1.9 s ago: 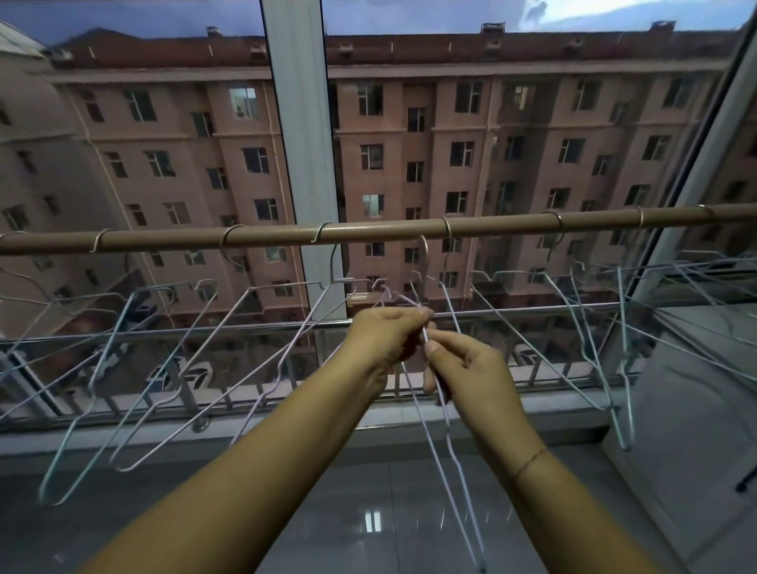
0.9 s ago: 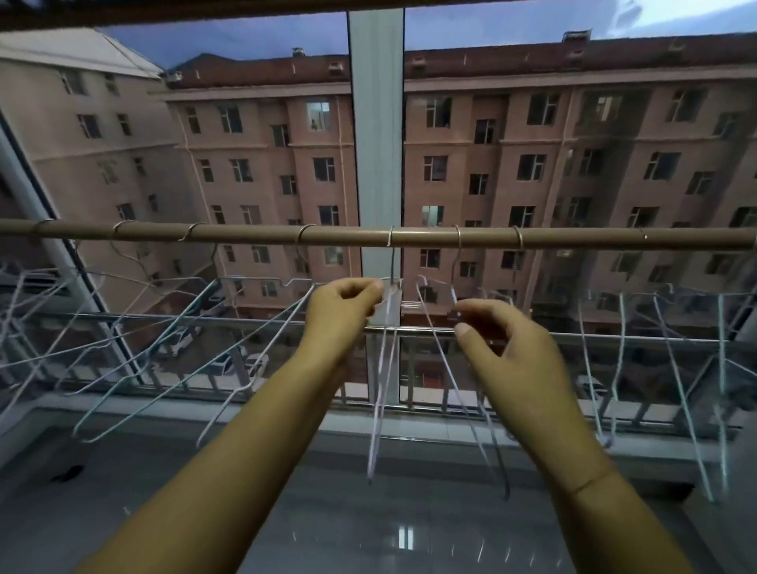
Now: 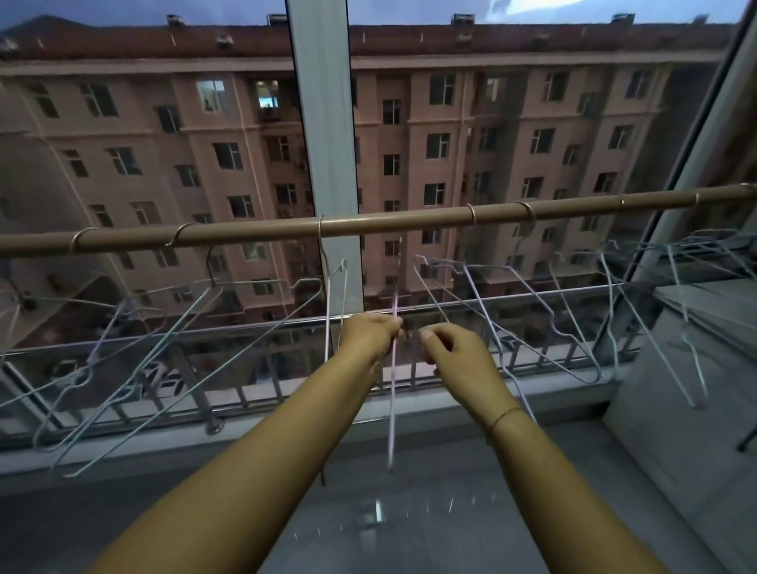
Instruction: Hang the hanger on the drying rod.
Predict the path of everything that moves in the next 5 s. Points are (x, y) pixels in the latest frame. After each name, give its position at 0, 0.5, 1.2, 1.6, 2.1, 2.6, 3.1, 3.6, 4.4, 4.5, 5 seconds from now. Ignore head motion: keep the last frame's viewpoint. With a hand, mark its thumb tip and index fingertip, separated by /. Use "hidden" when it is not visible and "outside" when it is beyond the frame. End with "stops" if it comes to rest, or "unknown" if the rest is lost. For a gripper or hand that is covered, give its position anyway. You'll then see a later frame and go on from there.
pink wire hanger: (394, 367) (409, 389) (499, 452) (473, 379) (450, 357) (417, 336) stops
mint green wire hanger: (189, 353) (189, 353) (189, 353) (189, 353) (189, 353) (206, 339) (231, 387) (238, 384) (276, 411) (273, 409) (288, 374)
left hand: (401, 321)/(408, 324) (378, 375)/(390, 380) (455, 353)/(464, 357) (431, 269)/(437, 275) (406, 288)/(415, 297) (177, 273)/(190, 268) (199, 319)/(206, 318) (222, 339)/(233, 335) (213, 368)/(220, 361) (220, 359)/(209, 356) (235, 300)/(248, 303)
right hand: (425, 329)/(415, 342) (434, 376)/(424, 364) (460, 368)/(449, 384) (440, 284)/(418, 292) (423, 307)/(417, 302) (261, 349)/(264, 301) (155, 377)/(151, 373) (238, 333)/(231, 345) (277, 392)/(269, 408) (267, 397)/(255, 411) (250, 339)/(214, 334)

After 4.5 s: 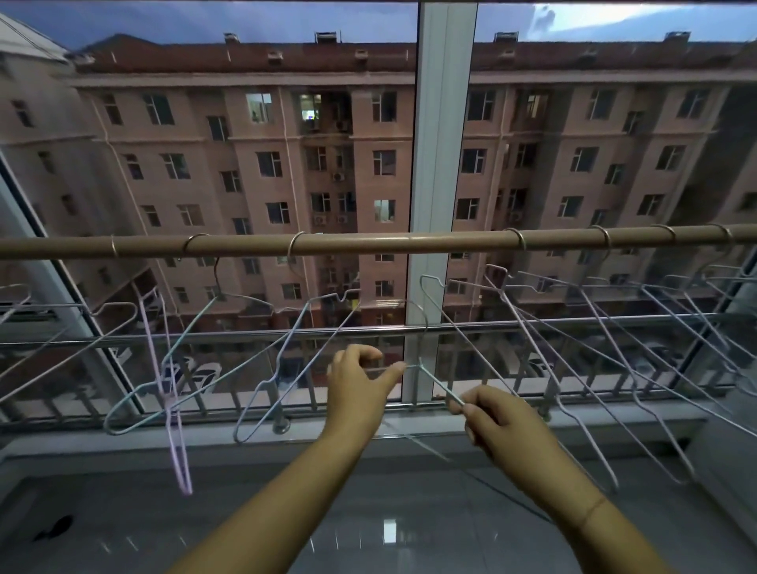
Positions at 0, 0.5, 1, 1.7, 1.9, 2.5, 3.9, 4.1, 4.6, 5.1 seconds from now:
mint green wire hanger: (423, 414) (462, 381) (457, 387) (439, 367) stops
pale teal wire hanger: (203, 353) (203, 353) (203, 353) (203, 353) (197, 343) (215, 338) (242, 333) (249, 353) (263, 407) (264, 401)
left hand: (399, 361)/(386, 357) (450, 305)/(454, 309) (431, 318)/(438, 323) (178, 302)/(192, 288) (164, 302)/(189, 286) (171, 316)/(192, 300) (237, 286)/(249, 295) (235, 330)/(253, 329) (215, 399)/(229, 410) (231, 357)/(242, 357)
right hand: (464, 402)/(452, 415) (473, 344)/(443, 336) (448, 352)/(420, 348) (219, 359)/(213, 338) (192, 350)/(175, 357) (185, 344)/(180, 359) (234, 310)/(221, 319) (263, 339)/(255, 339) (265, 394)/(267, 379) (258, 402)/(231, 407)

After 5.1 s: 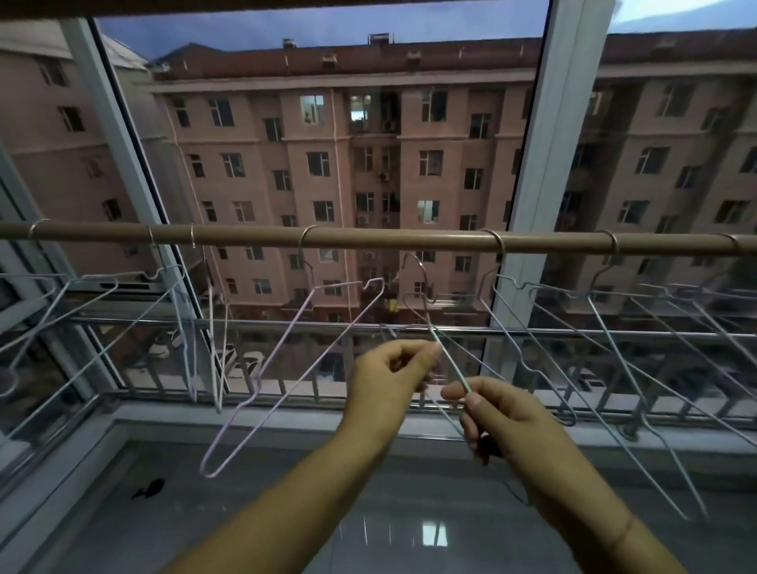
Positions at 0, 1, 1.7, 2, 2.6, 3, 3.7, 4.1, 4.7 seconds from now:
pale teal wire hanger: (452, 391) (417, 350) stops
pinkish white wire hanger: (219, 343) (219, 343) (165, 339) (186, 327) (209, 329) (238, 366) (223, 386) (218, 365) (180, 341)
left hand: (434, 345)/(438, 346) (338, 290)/(345, 281) (208, 300)/(224, 301) (221, 290)/(238, 282) (245, 300)/(250, 296) (246, 346)/(257, 348) (251, 324)/(249, 336) (266, 312)/(253, 293) (230, 304)/(227, 300)
right hand: (464, 391)/(439, 394) (402, 327)/(403, 299) (185, 335)/(177, 343) (193, 306)/(195, 316) (219, 339)/(217, 337) (272, 357)/(282, 335) (299, 411)/(267, 414) (280, 376)/(251, 371) (249, 346)/(246, 341)

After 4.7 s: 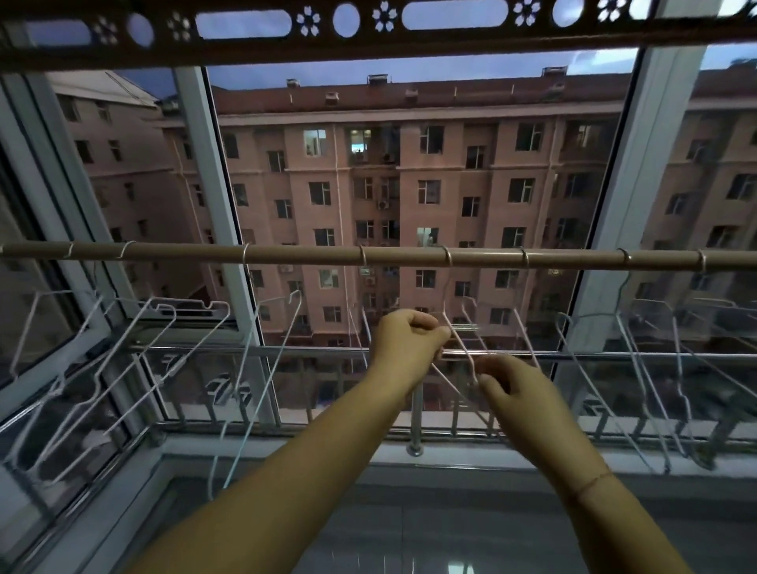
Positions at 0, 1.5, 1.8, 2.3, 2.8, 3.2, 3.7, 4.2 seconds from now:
pinkish white wire hanger: (455, 367) (390, 343) (390, 343) (390, 343) (390, 343) (390, 343) (390, 343) hidden
grayish lavender wire hanger: (357, 337) (331, 383) (353, 401) (362, 380) (369, 357) (354, 363) (329, 361) (329, 361)
pale pink wire hanger: (136, 367) (136, 367) (136, 367) (136, 367) (136, 367) (136, 367) (136, 367) (146, 385)
left hand: (448, 329)/(447, 324) (326, 371)/(341, 374) (323, 380)/(342, 386) (345, 335)/(346, 342) (369, 307)/(376, 313) (341, 313)/(348, 316) (130, 289)/(138, 280) (131, 326)/(125, 319)
right hand: (479, 371)/(467, 367) (370, 363)/(371, 338) (364, 387)/(365, 371) (381, 389)/(359, 388) (371, 331)/(342, 331) (369, 350)/(373, 330) (126, 361)/(142, 313) (92, 373)/(78, 374)

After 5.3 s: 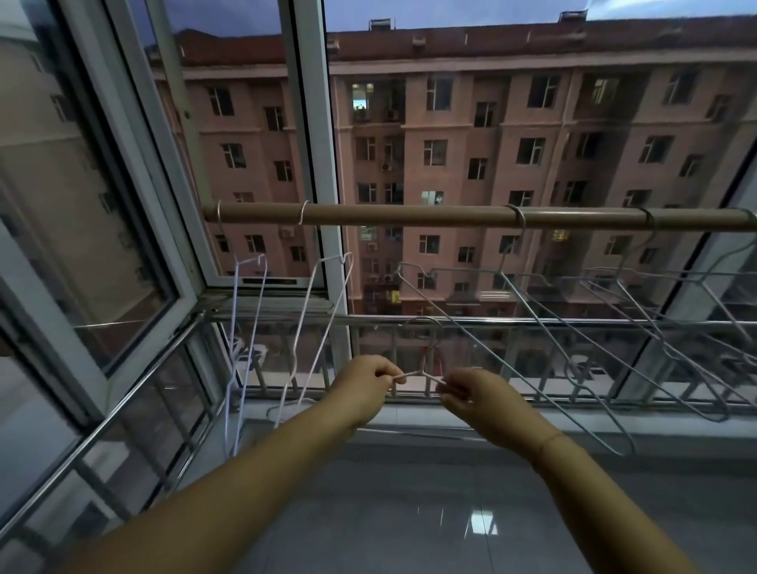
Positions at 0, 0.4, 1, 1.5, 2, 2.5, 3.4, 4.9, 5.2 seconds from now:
pale pink wire hanger: (420, 396) (452, 423) (466, 368) (444, 329) stops
white wire hanger: (313, 331) (313, 331) (313, 331) (323, 303) (285, 337) (318, 339) (385, 399) (359, 345) (354, 356)
periwinkle wire hanger: (245, 337) (245, 337) (245, 337) (245, 337) (245, 337) (245, 337) (245, 337) (234, 325) (240, 337)
left hand: (387, 372)/(407, 379) (428, 361)/(425, 371) (444, 271)/(454, 277) (378, 259)/(388, 263) (310, 285)/(321, 292) (345, 290)/(361, 297) (353, 360)/(361, 360) (220, 291)/(228, 289) (236, 292)/(243, 292)
right hand: (438, 391)/(441, 397) (467, 413)/(450, 426) (445, 294)/(428, 305) (451, 315)/(456, 292) (267, 359)/(284, 354) (336, 330)/(331, 319) (439, 390)/(429, 403) (355, 300)/(345, 309) (358, 285)/(343, 301)

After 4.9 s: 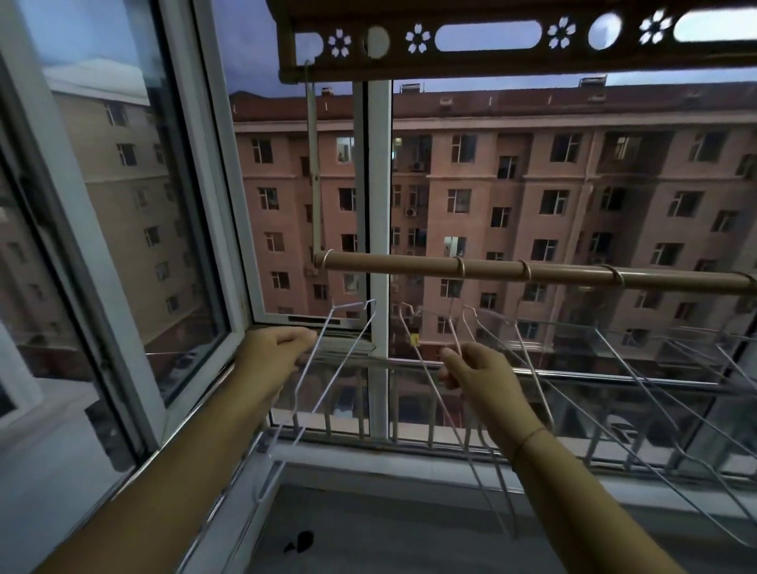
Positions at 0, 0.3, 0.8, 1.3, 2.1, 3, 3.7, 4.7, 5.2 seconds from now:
white wire hanger: (461, 396) (456, 407) (442, 403) (446, 394) (529, 381) (529, 381) hidden hidden hidden
periwinkle wire hanger: (319, 367) (323, 382) (316, 384) (311, 376) (396, 365) (396, 365) hidden hidden hidden
light turquoise wire hanger: (621, 408) (621, 408) (621, 408) (621, 408) (623, 418) (659, 424) outside hidden hidden
left hand: (313, 334)/(320, 332) (330, 336)/(336, 336) (320, 334)/(327, 331) (313, 323)/(300, 311) (644, 342)/(601, 312) (669, 377)/(638, 358) outside outside outside
right hand: (443, 350)/(434, 358) (447, 335)/(429, 350) (433, 336)/(414, 347) (436, 341)/(430, 361) outside outside/(749, 376) outside outside outside

